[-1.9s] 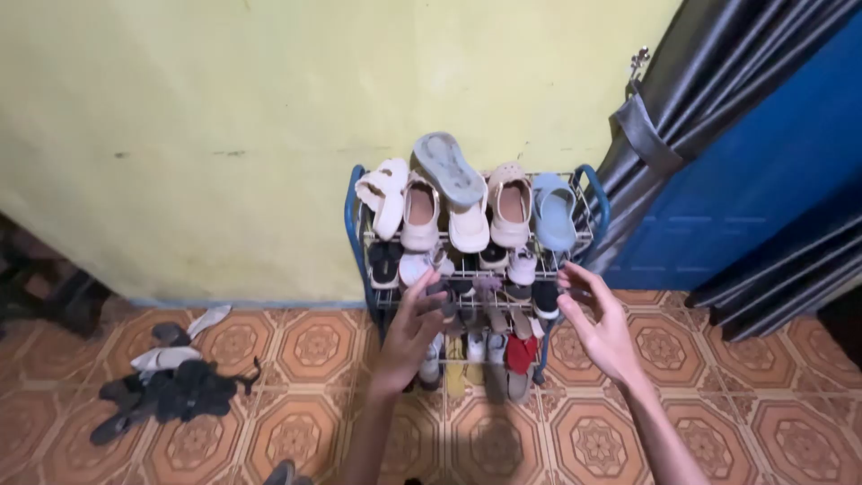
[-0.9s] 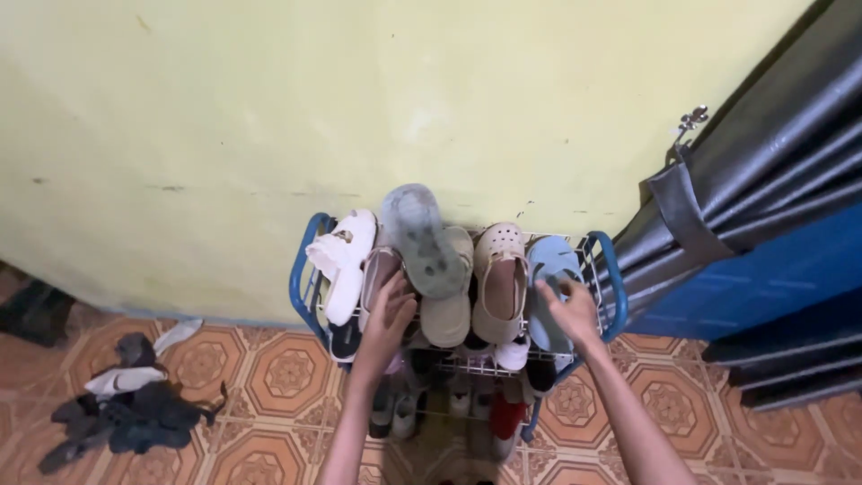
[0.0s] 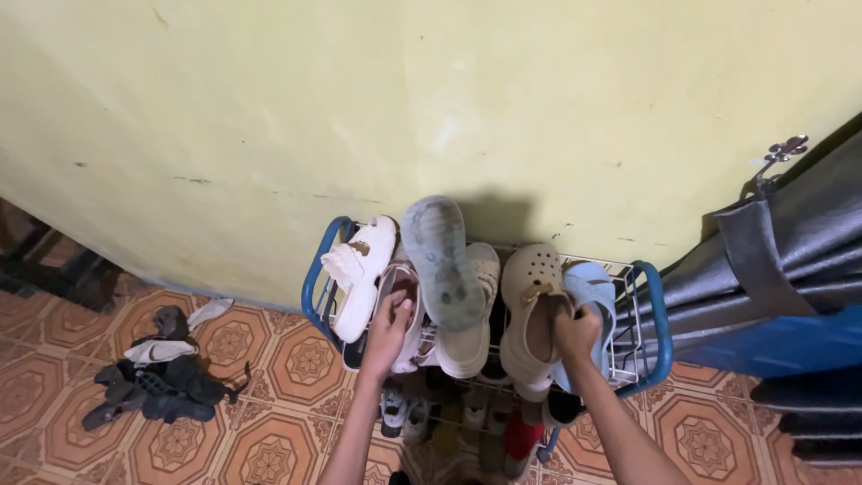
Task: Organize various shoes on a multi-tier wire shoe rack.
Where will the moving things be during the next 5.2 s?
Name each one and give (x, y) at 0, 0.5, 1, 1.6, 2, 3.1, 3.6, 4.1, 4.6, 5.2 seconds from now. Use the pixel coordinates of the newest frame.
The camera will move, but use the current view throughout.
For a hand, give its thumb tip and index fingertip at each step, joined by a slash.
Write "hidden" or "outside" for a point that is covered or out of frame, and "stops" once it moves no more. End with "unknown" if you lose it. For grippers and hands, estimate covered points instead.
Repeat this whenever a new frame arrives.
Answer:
light blue sandal with worn grey sole: (443, 261) (443, 261) (447, 266) (464, 264) (482, 279) (497, 290) (509, 293) (490, 337) (322, 418) outside
white braided sandal: (467, 323) (467, 323) (467, 323) (462, 339) (462, 343) (464, 336) (473, 317) (443, 361) (295, 433) outside
beige clog with buckle: (533, 313) (540, 298) (528, 292) (539, 298) (547, 315) (546, 327) (555, 325) (545, 357) (380, 431) outside
light blue cross-strap sandal: (590, 313) (589, 291) (587, 282) (595, 288) (603, 302) (603, 315) (611, 304) (611, 334) (433, 409) outside
left hand: (408, 303)/(403, 293) (399, 290)/(395, 281) (454, 292)/(436, 286) (463, 294)/(455, 276) (465, 309)/(456, 284) (459, 307)/(453, 276) (463, 312)/(458, 277) (440, 364)/(424, 319) (291, 441)/(270, 397) outside
right hand: (560, 301)/(569, 312) (574, 296)/(569, 295) (562, 285)/(563, 276) (570, 290)/(571, 281) (583, 310)/(578, 320) (571, 310)/(579, 322) (582, 308)/(585, 312) (577, 344)/(575, 342) (419, 399)/(429, 409) outside

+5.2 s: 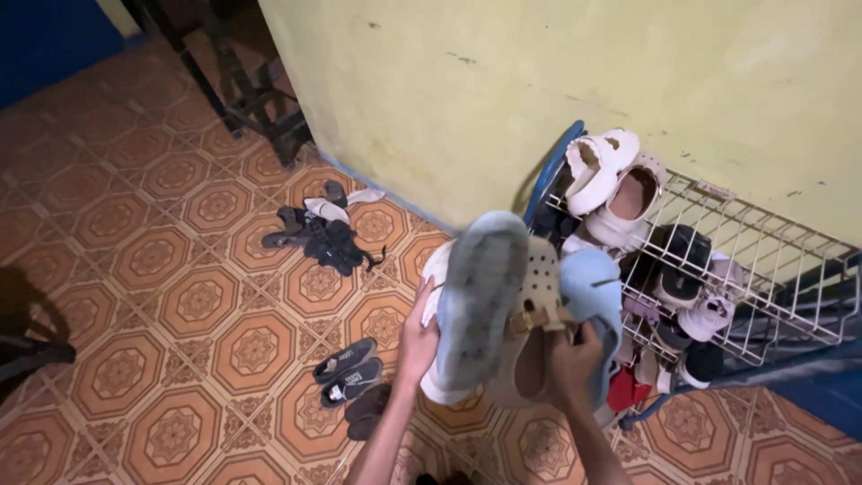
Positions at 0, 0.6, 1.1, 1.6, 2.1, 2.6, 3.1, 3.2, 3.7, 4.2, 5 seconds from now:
light blue sandal with worn grey sole: (481, 299) (414, 328) (361, 361) (383, 366) (396, 364) (389, 364) (364, 368) stops
white braided sandal: (435, 317) (388, 324) (350, 347) (371, 359) (383, 357) (371, 360) (378, 352) stops
beige clog with buckle: (532, 323) (460, 352) (392, 383) (401, 385) (407, 385) (397, 387) (404, 388) stops
light blue cross-strap sandal: (594, 313) (515, 353) (437, 389) (430, 391) (432, 391) (426, 385) (416, 401) stops
beige clog with buckle: (629, 202) (629, 202) (629, 202) (629, 202) (629, 202) (629, 202) (629, 202) (629, 202) (629, 202) (629, 202) (648, 195)
left hand: (435, 319)/(431, 276) (376, 339)/(382, 299) (342, 359)/(348, 333) (368, 363)/(371, 347) (381, 357)/(386, 344) (387, 356)/(390, 342) (401, 343)/(404, 315) (404, 333)/(410, 303) (457, 298)/(465, 259) (555, 221)/(547, 220) (570, 205)/(579, 214)
right hand: (558, 320)/(563, 314) (488, 360)/(490, 368) (414, 388)/(418, 388) (417, 388)/(418, 390) (421, 384)/(424, 384) (424, 382)/(435, 382) (451, 352)/(470, 351) (460, 345)/(480, 342) (530, 309)/(553, 313) (623, 227)/(632, 249) (631, 228)/(615, 235)

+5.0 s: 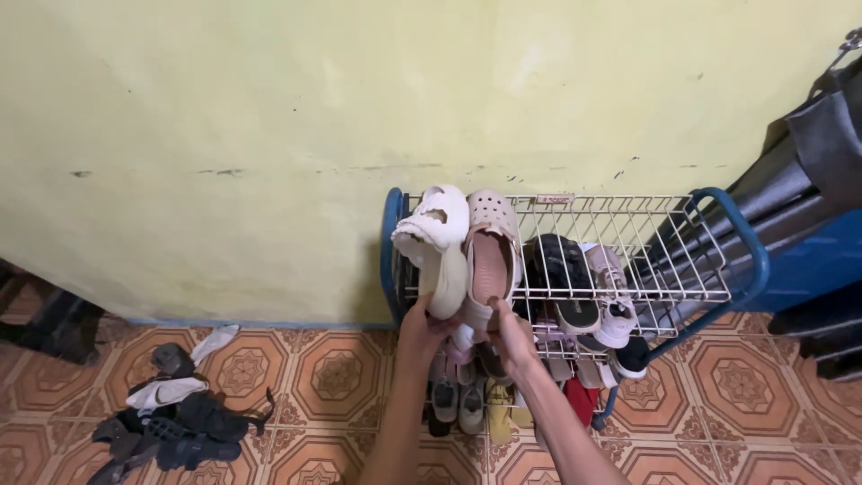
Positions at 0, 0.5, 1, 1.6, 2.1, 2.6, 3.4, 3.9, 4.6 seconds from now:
white braided sandal: (434, 249) (414, 274) (368, 367) outside outside outside outside stops
beige clog with buckle: (492, 263) (480, 296) (438, 400) outside outside outside outside stops
left hand: (428, 294)/(441, 295) (426, 363)/(416, 338) (343, 465)/(343, 435) outside outside outside outside outside outside/(464, 463)
right hand: (494, 300)/(485, 307) (484, 356)/(479, 359) outside/(428, 472) outside outside outside outside outside outside

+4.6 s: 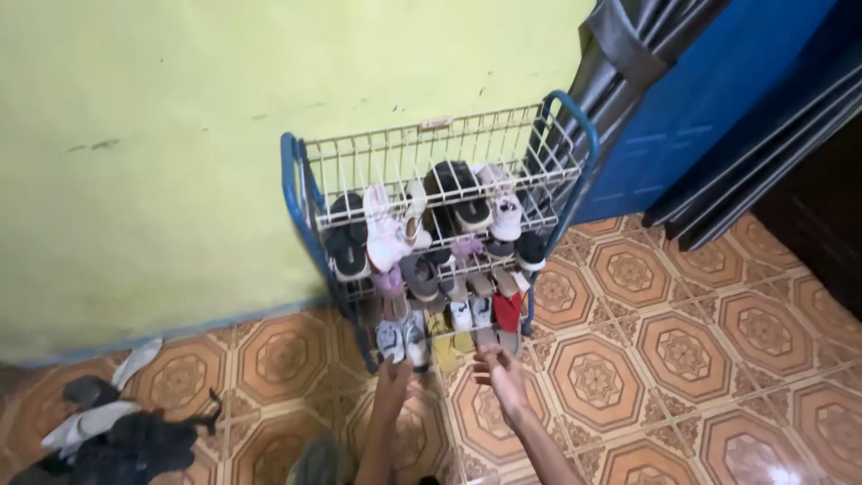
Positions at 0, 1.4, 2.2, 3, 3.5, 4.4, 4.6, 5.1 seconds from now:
black strap sandal: (347, 238) (370, 243) (381, 271) (394, 343) (407, 427) outside stops
black strap sandal: (459, 197) (458, 200) (465, 218) (433, 322) (437, 404) (406, 481) stops
left hand: (408, 363)/(396, 354) (373, 285)/(373, 286) (391, 318)/(390, 323) (406, 395)/(386, 387) (426, 482)/(421, 480) outside outside outside
right hand: (486, 348)/(480, 348) (468, 235)/(459, 247) (472, 260)/(469, 256) (453, 370)/(441, 365) (463, 444)/(455, 437) outside outside (455, 451)/(446, 458)

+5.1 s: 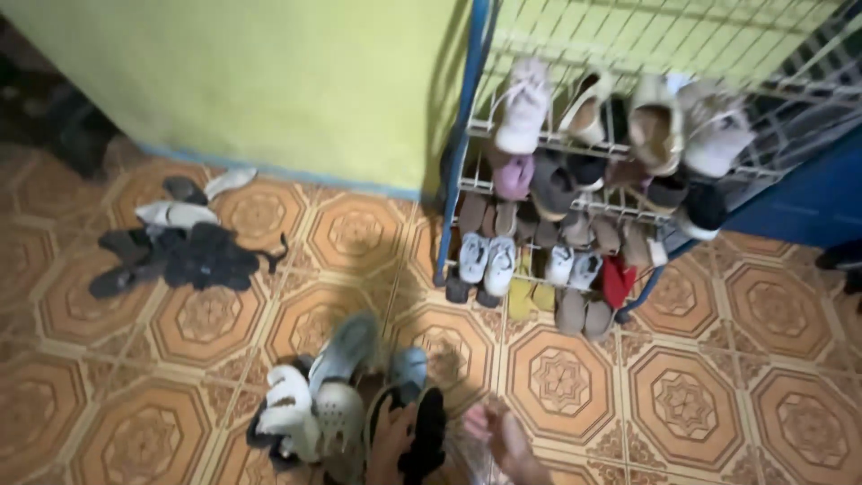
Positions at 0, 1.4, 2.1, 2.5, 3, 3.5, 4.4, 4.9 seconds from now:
white lace-up sneaker: (523, 104) (529, 95) (535, 117) (525, 170) (428, 350) (362, 453) (327, 451) (318, 457)
cream pointed pump: (586, 104) (573, 115) (607, 73) (621, 133) (507, 298) (412, 389) (400, 414) hidden
cream pointed pump: (653, 123) (600, 93) (553, 126) (549, 173) (459, 335) (392, 436) (361, 453) hidden
left hand: (410, 403)/(390, 401) (533, 101)/(516, 112) (542, 128)/(526, 121) (529, 194)/(507, 186) (439, 382)/(419, 372) outside/(359, 473) (363, 458)/(359, 459) (423, 364)/(402, 346)
right hand: (496, 397)/(480, 400) (625, 116)/(613, 110) (586, 131)/(574, 134) (590, 199)/(574, 194) (499, 365)/(487, 353) (414, 447)/(412, 433) (395, 468)/(387, 473) (461, 378)/(448, 379)

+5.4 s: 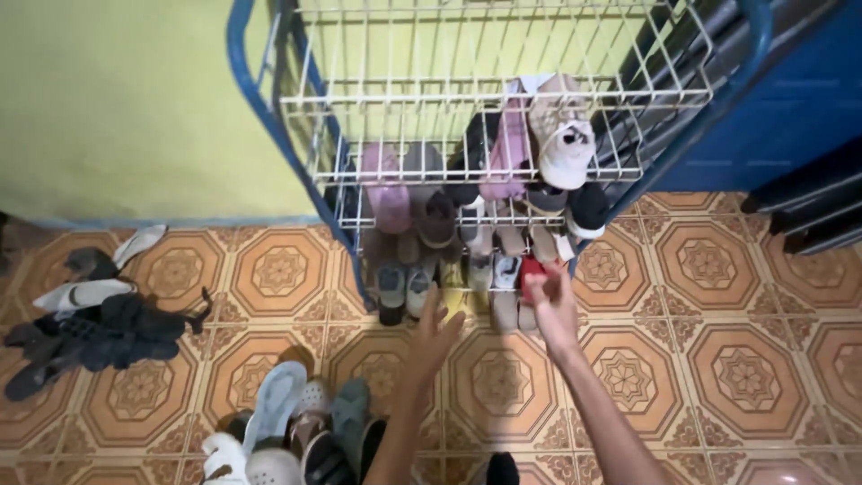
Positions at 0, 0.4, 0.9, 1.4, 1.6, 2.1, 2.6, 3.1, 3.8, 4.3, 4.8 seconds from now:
white lace-up sneaker: (562, 131) (567, 124) (557, 166) (368, 347) (312, 397) (245, 426) (360, 388) stops
pink sneaker: (506, 148) (506, 148) (506, 148) (506, 148) (506, 148) (506, 148) (506, 148) (506, 148) (506, 148) (501, 148) (500, 168)
black sneaker with white sole: (587, 209) (587, 209) (587, 209) (587, 209) (587, 209) (587, 209) (587, 209) (587, 209) (587, 209) (578, 173) (575, 198)
left hand: (459, 317)/(432, 289) (475, 281)/(447, 255) (460, 279)/(439, 263) (383, 385)/(368, 366) (333, 431)/(313, 417) (288, 444)/(268, 435) (366, 347)/(343, 326) (463, 270)/(434, 239) (487, 220)/(472, 179) (504, 214)/(493, 181) (513, 226)/(503, 194)
right hand: (529, 280)/(541, 266) (556, 186)/(576, 140) (553, 224)/(567, 200) (376, 418)/(380, 384) (330, 462)/(330, 438) (268, 479)/(259, 447) (414, 320)/(428, 288) (540, 247)/(549, 213) (576, 235)/(552, 198) (543, 213)/(545, 199) (551, 237)/(548, 224)

